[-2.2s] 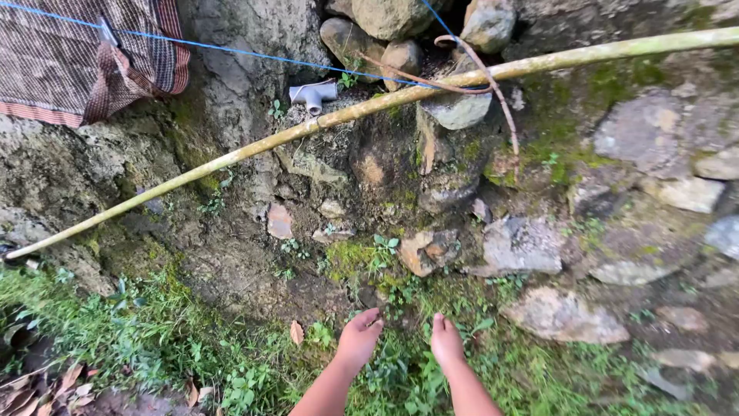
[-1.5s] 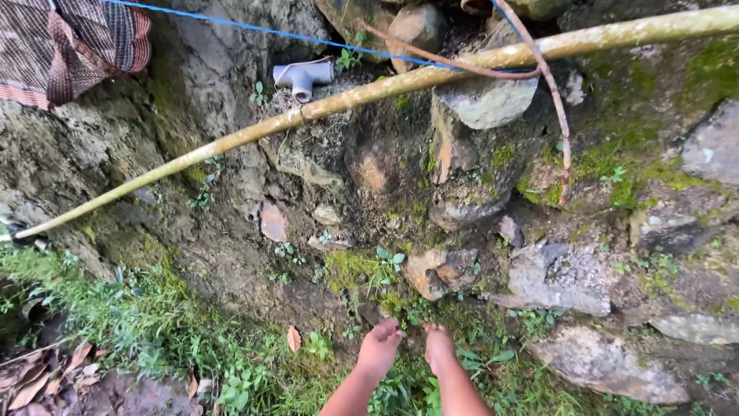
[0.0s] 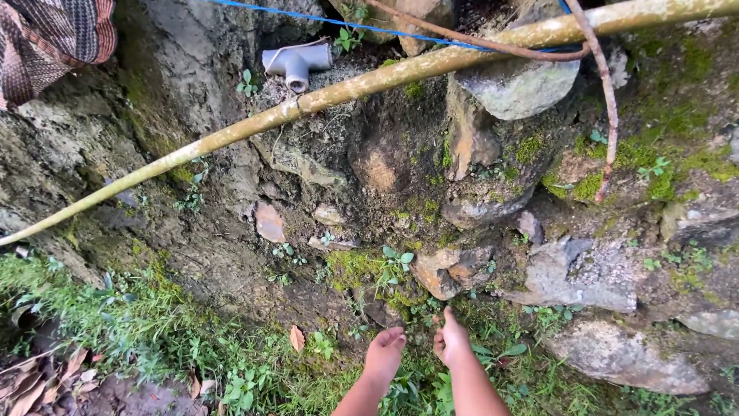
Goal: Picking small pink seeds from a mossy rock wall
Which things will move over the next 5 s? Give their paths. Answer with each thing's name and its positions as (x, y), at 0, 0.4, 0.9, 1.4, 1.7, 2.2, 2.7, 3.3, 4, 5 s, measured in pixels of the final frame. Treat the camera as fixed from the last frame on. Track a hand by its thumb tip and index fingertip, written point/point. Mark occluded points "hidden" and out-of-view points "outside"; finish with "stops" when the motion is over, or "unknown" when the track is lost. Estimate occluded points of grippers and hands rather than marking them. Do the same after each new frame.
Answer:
broad-leaved green seedling: (395, 262) (395, 262) (395, 262) (395, 262) (395, 262) (395, 262) (395, 262) (395, 262) (388, 276) (390, 290)
left hand: (402, 339)/(404, 331) (397, 338)/(398, 330) (398, 337)/(402, 331) (400, 339)/(402, 331) (402, 337)/(405, 329) (407, 335)/(409, 328) (400, 319)/(381, 298) (388, 291)/(381, 276) (356, 319)/(353, 318) (370, 328)/(376, 331)
right hand: (449, 307)/(436, 322) (452, 335)/(445, 337) (415, 320)/(426, 319) (422, 312)/(418, 321) (431, 313)/(424, 320) (440, 301)/(431, 310) (428, 320)/(421, 323) (409, 275)/(418, 263) (416, 286)/(414, 273) (406, 300)/(406, 277)

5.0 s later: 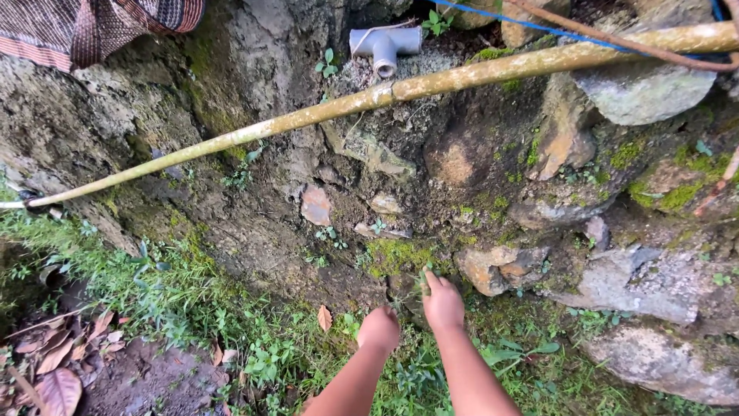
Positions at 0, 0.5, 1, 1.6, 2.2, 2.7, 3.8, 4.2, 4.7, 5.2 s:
broad-leaved green seedling: (425, 281) (440, 296) (456, 311) hidden hidden hidden hidden hidden hidden hidden
left hand: (390, 315)/(395, 319) (389, 312)/(393, 318) (395, 316)/(398, 322) (394, 327)/(398, 336) (399, 345)/(402, 354) (393, 355)/(381, 334) (391, 351)/(384, 337) (395, 363)/(389, 353) (403, 382)/(400, 375) (406, 342)/(412, 322)
right hand: (426, 290)/(428, 267) (436, 295)/(433, 290) (468, 305)/(458, 310) (433, 318)/(433, 317) (407, 295)/(396, 296) (417, 315)/(411, 313) (438, 318)/(462, 340) (442, 343)/(434, 349) (464, 372)/(461, 382) (436, 335)/(421, 344)

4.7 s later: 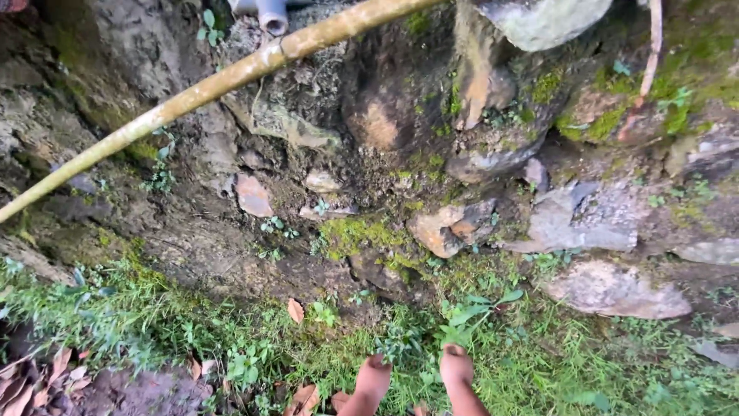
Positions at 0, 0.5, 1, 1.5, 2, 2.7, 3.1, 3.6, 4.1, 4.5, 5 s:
left hand: (387, 365)/(384, 358) (381, 328)/(385, 305) (376, 355)/(378, 338) (418, 357)/(412, 334) (442, 372)/(438, 331) outside outside outside outside outside outside
right hand: (446, 340)/(445, 350) (412, 312)/(399, 324) (397, 338)/(395, 338) (449, 357)/(478, 339) outside outside unknown

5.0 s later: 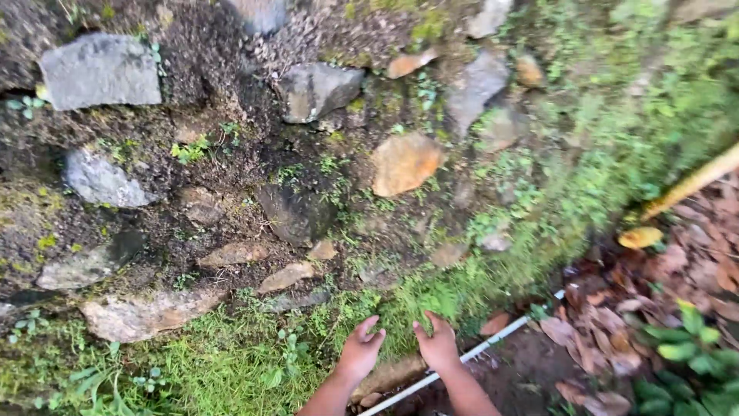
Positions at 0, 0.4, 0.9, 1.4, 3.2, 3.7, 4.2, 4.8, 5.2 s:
round-leaved weed sprig: (290, 346) (290, 346) (290, 346) (290, 346) (290, 346) (320, 319) hidden hidden hidden
left hand: (383, 330)/(379, 317) (387, 316)/(383, 307) (393, 318)/(389, 307) (352, 312)/(330, 315) (313, 367)/(318, 367) (312, 349)/(313, 345) (305, 352)/(305, 346) (314, 344)/(308, 329) (342, 356)/(334, 323)
right hand: (415, 322)/(424, 309) (389, 288)/(410, 277) (402, 275)/(401, 286) (415, 310)/(410, 316) (354, 321)/(348, 320) (309, 335)/(315, 333) (349, 322)/(345, 340) (354, 317)/(369, 303) (362, 341)/(382, 287)

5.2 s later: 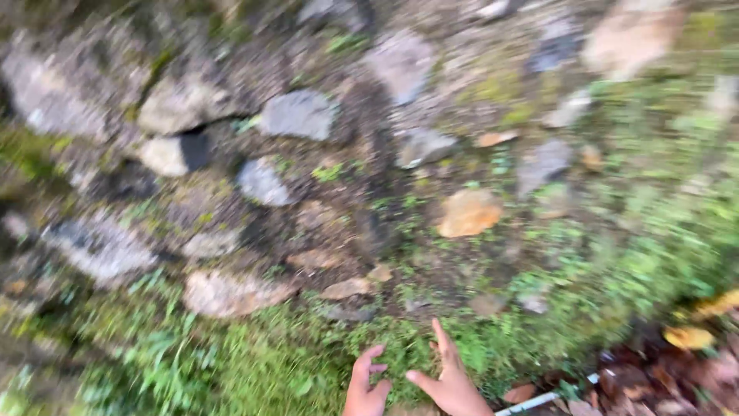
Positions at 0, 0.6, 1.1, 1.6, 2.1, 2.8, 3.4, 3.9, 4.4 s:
left hand: (385, 384)/(381, 349) (403, 382)/(411, 333) (415, 382)/(421, 327) (473, 338)/(478, 311) (482, 297)/(479, 282) (503, 288)/(503, 280) (501, 291)/(499, 283) (501, 289)/(500, 281) (511, 284)/(509, 276)
right hand: (412, 371)/(437, 322) outside/(565, 409) outside (605, 389)/(609, 365) (528, 296)/(524, 287) (510, 276)/(506, 283) (514, 282)/(513, 289) (526, 278)/(517, 283) (529, 240)/(528, 255)

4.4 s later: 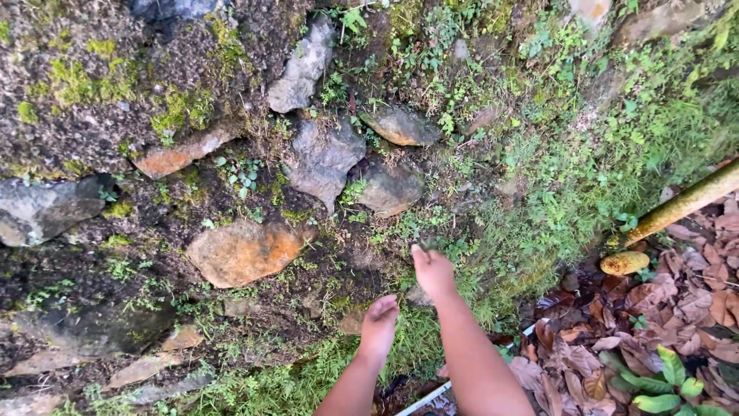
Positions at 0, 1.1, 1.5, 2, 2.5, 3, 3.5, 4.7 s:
thin green weed sprigs: hidden hidden hidden (436, 288) (418, 288) (441, 301) (401, 317) (567, 368)
left hand: (397, 311)/(397, 297) (400, 314)/(389, 297) (397, 308)/(390, 297) (394, 313)/(388, 301) (393, 314)/(388, 302) (393, 314)/(389, 301) (393, 323)/(393, 316) (451, 347)/(447, 327)
right hand: (416, 249)/(417, 266) (440, 268)/(439, 272) (460, 290)/(459, 291) (439, 285)/(434, 280) (413, 293)/(417, 273) (428, 292)/(431, 285) (401, 310)/(398, 305) (546, 381)/(545, 369)

